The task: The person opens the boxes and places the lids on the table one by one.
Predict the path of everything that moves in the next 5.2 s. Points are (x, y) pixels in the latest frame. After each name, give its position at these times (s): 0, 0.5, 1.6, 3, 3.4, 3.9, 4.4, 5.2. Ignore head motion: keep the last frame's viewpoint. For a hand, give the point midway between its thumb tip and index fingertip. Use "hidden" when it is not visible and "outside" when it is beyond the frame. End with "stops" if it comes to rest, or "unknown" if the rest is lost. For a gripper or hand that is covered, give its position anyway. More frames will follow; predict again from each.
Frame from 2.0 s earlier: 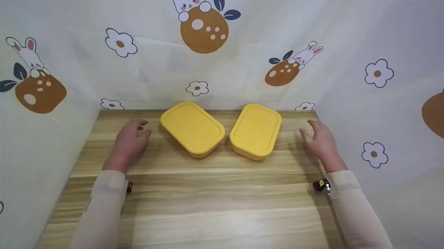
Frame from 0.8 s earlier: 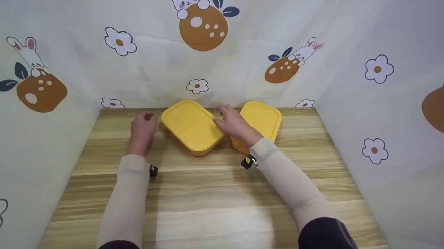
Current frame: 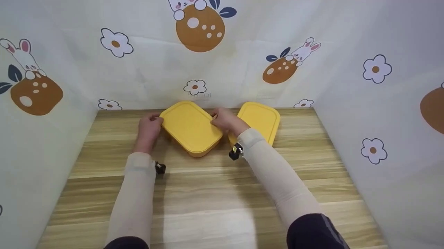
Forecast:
yellow plastic box: (193, 136) (193, 136) (190, 135) (204, 161) (204, 164) (206, 168) stops
yellow plastic lid: (191, 127) (191, 127) (189, 126) (204, 155) (204, 159) (206, 164) stops
left hand: (159, 118) (159, 118) (156, 114) (178, 130) (181, 133) (185, 138) stops
right hand: (208, 122) (207, 123) (206, 123) (223, 160) (223, 164) (224, 172) stops

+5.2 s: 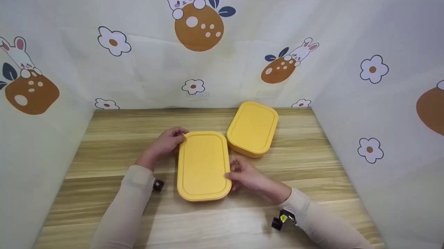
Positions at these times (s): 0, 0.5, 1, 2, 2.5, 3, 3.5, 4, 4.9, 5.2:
left hand: (185, 138) (185, 138) (185, 138) (188, 137) (188, 137) (194, 137) (194, 137) (187, 138) (192, 138) (196, 137)
right hand: (222, 173) (217, 169) (211, 175) stops

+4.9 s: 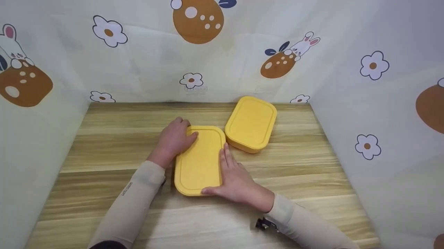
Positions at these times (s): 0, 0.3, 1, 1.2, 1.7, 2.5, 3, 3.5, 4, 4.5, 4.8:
left hand: (190, 132) (194, 132) (192, 130) (188, 130) (182, 132) stops

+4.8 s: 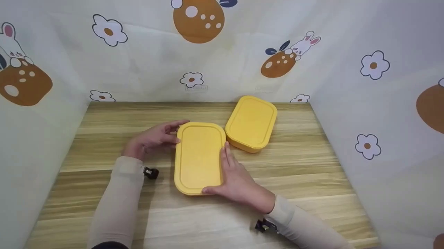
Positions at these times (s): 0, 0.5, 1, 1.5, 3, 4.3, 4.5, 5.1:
yellow plastic lid: (201, 158) (198, 155) (195, 155) (188, 152) (167, 134) (144, 116) (141, 113) (136, 116)
left hand: (183, 134) (179, 131) (176, 131) (167, 129) (139, 114) (110, 101) (107, 100) (104, 99)

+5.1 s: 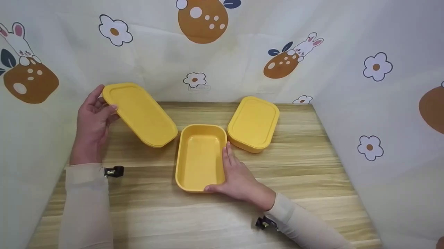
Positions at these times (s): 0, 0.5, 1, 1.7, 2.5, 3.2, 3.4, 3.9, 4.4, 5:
yellow plastic lid: (140, 115) (133, 116) (129, 117) (125, 116) (116, 113) (112, 114) (112, 114) (117, 115) (124, 118) (133, 119)
left hand: (109, 97) (106, 95) (104, 94) (101, 92) (99, 90) (102, 88) (103, 87) (109, 87) (125, 89) (137, 93)

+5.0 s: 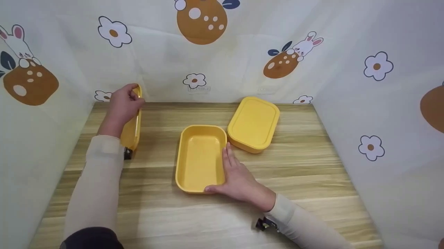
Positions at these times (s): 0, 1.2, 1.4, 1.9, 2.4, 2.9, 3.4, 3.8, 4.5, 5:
left hand: (137, 94) (151, 100) (153, 100) (155, 103) (157, 106) (157, 108) (157, 109) stops

